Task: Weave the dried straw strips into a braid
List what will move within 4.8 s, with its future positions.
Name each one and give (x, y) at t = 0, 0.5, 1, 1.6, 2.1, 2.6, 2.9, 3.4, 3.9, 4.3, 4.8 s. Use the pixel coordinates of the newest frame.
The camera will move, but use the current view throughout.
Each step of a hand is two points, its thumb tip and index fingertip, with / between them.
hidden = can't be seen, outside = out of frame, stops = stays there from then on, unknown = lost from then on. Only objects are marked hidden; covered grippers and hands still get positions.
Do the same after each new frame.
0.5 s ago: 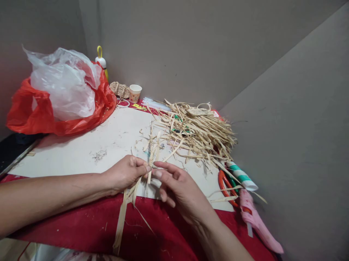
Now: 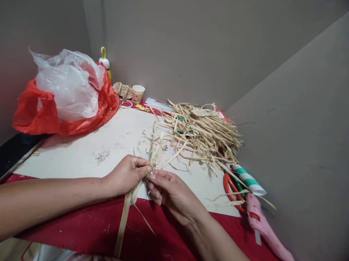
left hand: (157, 169)/(156, 182) (158, 170)/(160, 183) (154, 173)/(157, 186) (160, 180)/(160, 187) (149, 181)/(156, 182) (152, 191)/(159, 190) (146, 167)/(152, 165) (153, 175)/(150, 183) (156, 173)/(146, 180) (151, 174)/(147, 183) (156, 176)/(149, 187)
right hand: (149, 173)/(151, 186) (154, 169)/(156, 181) (152, 171)/(156, 187) (154, 172)/(159, 194) (151, 174)/(157, 193) (151, 173)/(155, 188) (152, 173)/(153, 181) (153, 174)/(158, 187) (153, 178)/(156, 189) (156, 175)/(156, 185) (150, 185)/(151, 197)

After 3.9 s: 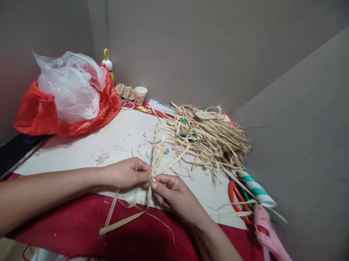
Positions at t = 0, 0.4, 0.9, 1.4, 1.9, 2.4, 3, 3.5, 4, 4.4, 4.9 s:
left hand: (154, 178)/(144, 185) (149, 179)/(145, 188) (154, 181)/(147, 192) (157, 184)/(149, 189) (152, 186)/(147, 193) (149, 190)/(153, 202) (150, 200)/(157, 199) (155, 181)/(153, 189) (150, 185)/(149, 197) (155, 186)/(145, 193) (156, 184)/(147, 195)
right hand: (151, 183)/(154, 195) (154, 180)/(154, 190) (148, 190)/(149, 203) (166, 184)/(168, 197) (150, 178)/(153, 196) (149, 181)/(149, 195) (148, 182)/(155, 204) (152, 181)/(150, 194) (151, 185)/(149, 197) (149, 187)/(151, 201) (157, 182)/(159, 197)

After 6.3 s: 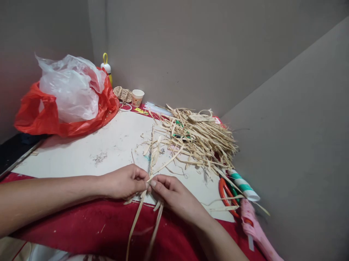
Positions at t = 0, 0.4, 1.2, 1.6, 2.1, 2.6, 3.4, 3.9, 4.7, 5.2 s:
left hand: (154, 187)/(148, 194) (142, 188)/(141, 196) (143, 192)/(143, 196) (144, 186)/(147, 190) (148, 186)/(147, 194) (153, 184)/(149, 189) stops
right hand: (150, 180)/(151, 194) (146, 182)/(149, 197) (145, 183)/(156, 203) (148, 184)/(150, 195) (149, 185)/(150, 196) (146, 188)/(151, 202) (213, 156)/(211, 155) (207, 132)/(205, 130) (228, 140)/(224, 140) (201, 147)/(213, 153)

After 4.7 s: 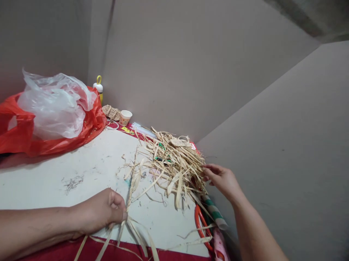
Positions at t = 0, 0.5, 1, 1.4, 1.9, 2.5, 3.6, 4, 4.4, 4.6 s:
thin dried straw strip: hidden hidden (203, 179) (202, 176) (209, 189) outside outside outside outside outside
right hand: (202, 169)/(199, 168) (180, 173)/(190, 180) (198, 176)/(201, 179) (202, 174)/(201, 173) (211, 177)/(210, 183) (128, 243)/outside (124, 219)/(121, 242) (121, 220)/(127, 249) (120, 221)/(125, 251) (139, 222)/(136, 246)

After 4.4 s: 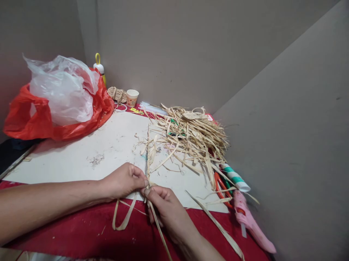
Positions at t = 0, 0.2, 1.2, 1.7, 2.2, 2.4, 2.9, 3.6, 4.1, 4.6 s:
thin dried straw strip: (157, 223) (148, 220) (147, 239) (133, 238) (182, 229) (180, 225) (157, 232) stops
left hand: (150, 184)/(148, 189) (151, 182)/(149, 188) (152, 184)/(149, 189) (154, 189)/(152, 190) (153, 187)/(151, 186) (155, 187)/(151, 182) (153, 185)/(150, 178) (151, 188)/(150, 191) (151, 188)/(150, 187) (153, 187)/(150, 184)
right hand: (143, 186)/(151, 208) (160, 185)/(159, 204) (140, 193)/(143, 211) (138, 212)/(144, 227) (150, 179)/(147, 193) (149, 180)/(149, 193) (146, 188)/(146, 199) (148, 179)/(144, 176) (154, 173)/(154, 177) (154, 180)/(147, 181)

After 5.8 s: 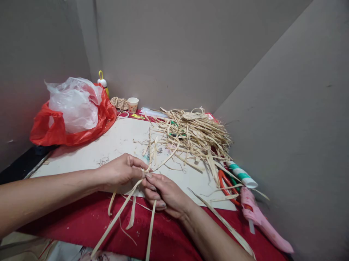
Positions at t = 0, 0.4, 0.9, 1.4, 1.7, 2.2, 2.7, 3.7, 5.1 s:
thin dried straw strip: (152, 221) (145, 220) (139, 219) (136, 218) (136, 219) (138, 220) (138, 219) (141, 221) (150, 219)
left hand: (152, 176)/(151, 174) (152, 180)/(153, 187) (147, 186)/(148, 192) (148, 191)/(152, 189) (145, 190)/(149, 187) (141, 178)/(143, 171) (149, 173)/(149, 177) (145, 168)/(145, 171) (148, 180)/(147, 182)
right hand: (146, 173)/(146, 187) (144, 176)/(150, 192) (144, 181)/(145, 195) (145, 178)/(150, 200) (143, 179)/(148, 202) (145, 179)/(145, 193) (144, 179)/(141, 191) (144, 180)/(140, 193) (146, 181)/(143, 195)

